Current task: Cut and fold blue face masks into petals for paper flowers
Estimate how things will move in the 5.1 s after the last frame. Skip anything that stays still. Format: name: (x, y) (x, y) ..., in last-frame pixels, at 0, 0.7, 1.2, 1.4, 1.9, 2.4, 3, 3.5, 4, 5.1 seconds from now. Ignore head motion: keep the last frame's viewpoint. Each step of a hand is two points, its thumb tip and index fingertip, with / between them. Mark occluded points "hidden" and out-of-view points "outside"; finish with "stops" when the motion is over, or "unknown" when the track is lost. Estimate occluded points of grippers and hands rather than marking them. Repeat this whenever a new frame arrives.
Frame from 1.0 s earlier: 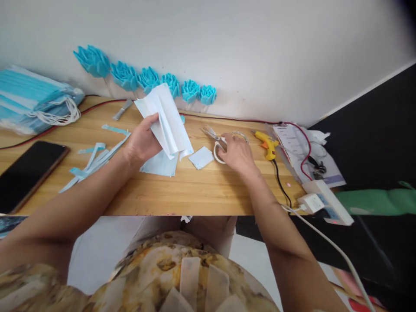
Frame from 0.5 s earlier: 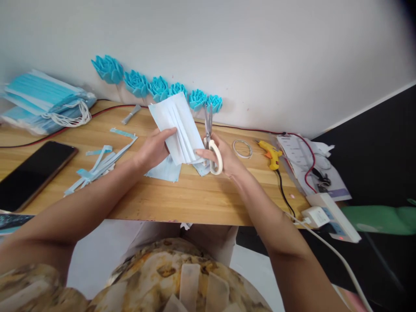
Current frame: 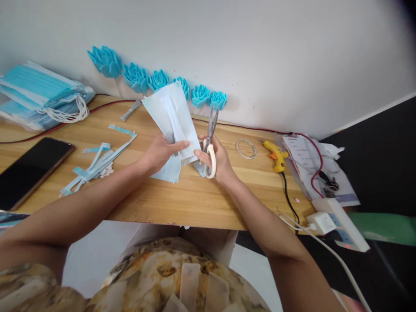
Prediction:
pleated light blue face mask: (174, 120) (164, 108) (151, 95) (142, 90) (154, 97) (165, 103) stops
white-handled scissors: (211, 146) (216, 142) (212, 147) (197, 156) (194, 150) (198, 154) stops
left hand: (194, 142)/(193, 135) (183, 128)/(181, 123) (174, 114)/(167, 114) (169, 111)/(162, 112) (178, 122)/(173, 120) (186, 129)/(181, 123) (187, 133)/(180, 130) stops
right hand: (193, 152)/(199, 140) (204, 143)/(205, 139) (208, 150)/(198, 148) (192, 158)/(187, 163) (187, 151)/(186, 160) (195, 156)/(189, 161) (193, 158)/(187, 154) (193, 157)/(187, 153) (193, 157)/(186, 155) (192, 157)/(188, 158)

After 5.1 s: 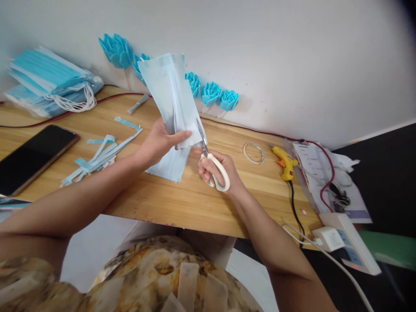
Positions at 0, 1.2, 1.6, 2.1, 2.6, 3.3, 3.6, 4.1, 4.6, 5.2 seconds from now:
pleated light blue face mask: (174, 98) (178, 108) (178, 103) (182, 107) (183, 111) (182, 103) stops
left hand: (195, 132)/(188, 128) (186, 125)/(185, 120) (187, 126)/(187, 121) (190, 127)/(190, 122) (194, 126)/(195, 117) (194, 131)/(190, 117) (195, 133)/(189, 118) (196, 135)/(192, 120) (196, 133)/(192, 118) (196, 133)/(190, 117)
right hand: (198, 158)/(193, 158) (200, 156)/(196, 153) (202, 156)/(198, 153) (201, 157)/(201, 157) (203, 156)/(202, 158) (198, 159)/(199, 159) (199, 158)/(198, 160) (200, 156)/(201, 161) (200, 156)/(202, 163) (201, 155)/(204, 165)

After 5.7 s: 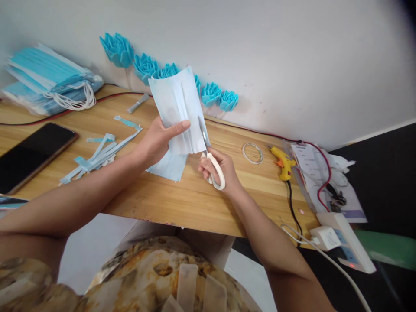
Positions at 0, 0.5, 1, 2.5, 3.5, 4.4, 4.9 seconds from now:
pleated light blue face mask: (179, 110) (182, 110) (188, 118) (185, 119) (182, 123) (188, 132) (187, 132)
left hand: (192, 123)/(191, 114) (196, 132)/(190, 119) (199, 138)/(195, 125) (188, 118)/(186, 103) (192, 127)/(190, 124) (194, 126)/(193, 130) (193, 126)/(193, 127)
right hand: (198, 157)/(202, 164) (198, 158)/(196, 159) (200, 158)/(201, 161) (198, 156)/(203, 164) (194, 160)/(198, 161) (198, 158)/(196, 156) (199, 157)/(204, 165)

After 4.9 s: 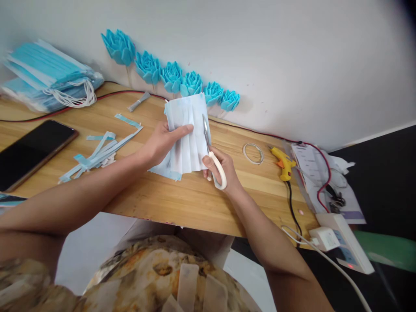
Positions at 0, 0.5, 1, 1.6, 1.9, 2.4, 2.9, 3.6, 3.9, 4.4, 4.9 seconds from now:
pleated light blue face mask: (188, 131) (189, 131) (186, 129) (187, 135) (190, 144) (191, 142) (190, 142) (188, 141) (190, 146) (192, 150) (192, 150)
left hand: (195, 125)/(195, 126) (194, 125)/(195, 127) (187, 112)/(190, 116) (193, 126)/(191, 125) (199, 132)/(196, 129) (198, 130)/(197, 129) (198, 130)/(197, 128) (195, 125)/(192, 128) (198, 131)/(193, 131) (200, 136)/(195, 137) (200, 136)/(195, 137)
right hand: (201, 156)/(205, 165) (199, 157)/(200, 161) (197, 159)/(201, 163) (197, 159)/(193, 154) (199, 157)/(195, 155) (200, 156)/(201, 162) (199, 158)/(202, 163) (196, 159)/(194, 156) (198, 159)/(193, 153) (199, 157)/(194, 150) (198, 158)/(195, 154)

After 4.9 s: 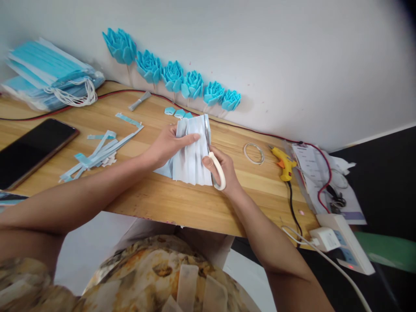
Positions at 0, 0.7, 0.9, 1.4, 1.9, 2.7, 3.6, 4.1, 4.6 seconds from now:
pleated light blue face mask: (192, 150) (192, 150) (192, 150) (190, 158) (191, 158) (191, 160) (196, 131) (183, 104) hidden
white-handled scissors: (210, 152) (209, 152) (208, 152) (210, 152) (211, 152) (210, 152) (228, 144) (220, 148) (219, 147)
left hand: (202, 135)/(195, 137) (201, 135)/(195, 137) (201, 133)/(194, 136) (203, 141)/(194, 145) (205, 141)/(195, 146) (204, 142)/(191, 149) (191, 126)/(187, 128) (165, 93)/(179, 94) unknown
right hand: (199, 158)/(195, 153) (198, 158)/(201, 162) (198, 158)/(197, 157) (203, 157)/(196, 154) (203, 157)/(201, 160) (202, 157)/(197, 157) (225, 137)/(214, 140) (223, 140)/(204, 141) (224, 133)/(205, 141)

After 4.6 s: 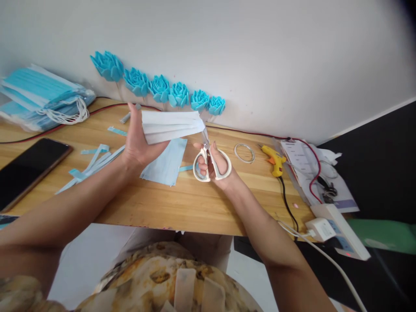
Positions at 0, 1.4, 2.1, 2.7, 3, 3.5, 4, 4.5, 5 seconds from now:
pleated light blue face mask: hidden (158, 120) (159, 123) (158, 121) (147, 115) (157, 120) (150, 113) (149, 115) (144, 112)
white-handled scissors: (208, 150) (201, 154) (199, 155) (200, 155) (197, 157) (201, 153) (201, 153) (198, 156) (195, 157)
right hand: (210, 137)/(194, 145) (201, 152)/(187, 150) (198, 155)/(184, 152) (199, 153)/(187, 149) (196, 157)/(182, 153) (199, 152)/(188, 150) (199, 154)/(188, 152) (196, 161)/(183, 156) (192, 160)/(182, 160)

